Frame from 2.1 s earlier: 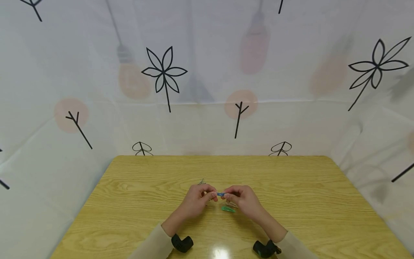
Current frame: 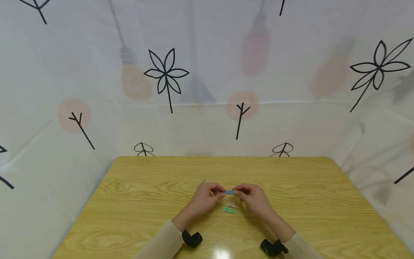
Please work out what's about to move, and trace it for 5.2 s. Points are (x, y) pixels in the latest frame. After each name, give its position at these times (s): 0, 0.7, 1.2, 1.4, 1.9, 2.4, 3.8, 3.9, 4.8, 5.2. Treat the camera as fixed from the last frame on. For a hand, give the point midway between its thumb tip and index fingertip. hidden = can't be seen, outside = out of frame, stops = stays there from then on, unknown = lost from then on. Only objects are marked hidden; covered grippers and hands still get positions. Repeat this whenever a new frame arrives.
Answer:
blue hair clip: (229, 192) (232, 197) (233, 199) (234, 199) (233, 199) (232, 199) hidden hidden hidden hidden
left hand: (232, 194) (234, 197) (235, 200) (235, 200) (234, 197) (226, 193) (204, 203) (204, 204) (206, 205) (207, 202)
right hand: (239, 193) (243, 197) (243, 200) (243, 200) (243, 199) (240, 195) (217, 203) stops

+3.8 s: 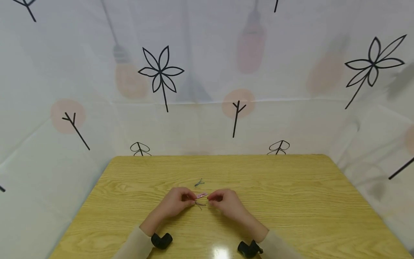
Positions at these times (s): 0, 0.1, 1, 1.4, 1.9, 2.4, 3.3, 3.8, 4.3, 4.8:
left hand: (201, 202) (201, 203) (202, 204) (204, 201) (207, 201) stops

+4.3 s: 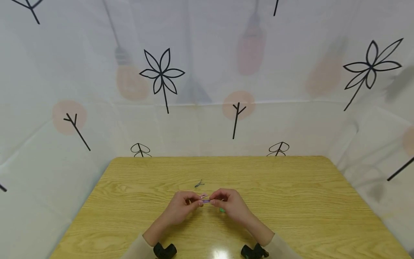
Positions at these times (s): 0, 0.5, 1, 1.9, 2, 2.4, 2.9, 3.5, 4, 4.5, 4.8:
purple hair clip: (206, 202) (207, 202) (208, 203) (214, 210) (215, 212) (222, 217) (224, 219) stops
left hand: (209, 204) (209, 204) (210, 206) (219, 213) (221, 215) (225, 219) (229, 221) (228, 219) (228, 217) stops
right hand: (216, 202) (217, 202) (216, 202) (224, 210) (226, 212) (231, 219) (234, 221) (234, 219) (234, 218) (235, 216) (235, 213)

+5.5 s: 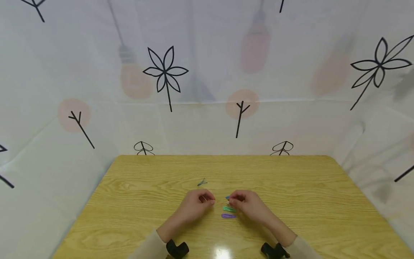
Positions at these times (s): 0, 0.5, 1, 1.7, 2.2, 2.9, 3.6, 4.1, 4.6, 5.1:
left hand: (221, 202) (214, 194) (206, 191) (205, 193) (206, 196) (207, 198) (208, 198) (209, 196) stops
right hand: (234, 202) (229, 195) (221, 191) (213, 193) (211, 196) (210, 197) (212, 193) (214, 193) stops

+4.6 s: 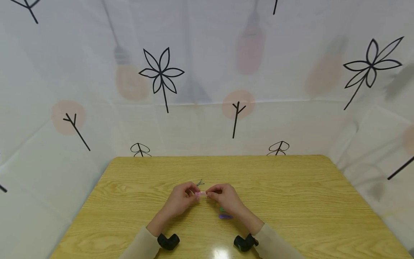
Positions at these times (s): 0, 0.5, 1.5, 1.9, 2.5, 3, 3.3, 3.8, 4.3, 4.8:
pink hair clip: (201, 194) (203, 193) (204, 192) (204, 193) (204, 193) (204, 194) (205, 195) (206, 194) (208, 197) (213, 203)
left hand: (205, 196) (206, 195) (208, 195) (208, 195) (208, 195) (208, 196) (209, 196) (209, 196) (211, 197) (216, 205)
right hand: (213, 194) (213, 195) (213, 190) (213, 193) (212, 193) (213, 195) (214, 195) (215, 194) (218, 196) (223, 204)

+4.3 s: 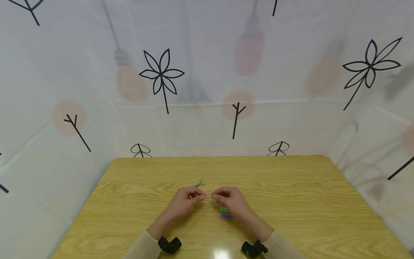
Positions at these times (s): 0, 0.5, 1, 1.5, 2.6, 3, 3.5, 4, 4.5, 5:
pink hair clip: (208, 197) (213, 204) (220, 216) (223, 228) (224, 226) stops
left hand: (211, 198) (217, 205) (222, 218) (226, 228) (227, 227) (228, 224) (227, 223) (227, 221) (226, 218) (219, 208)
right hand: (218, 197) (223, 204) (230, 217) (234, 229) (234, 227) (234, 224) (235, 224) (235, 222) (235, 219) (233, 208)

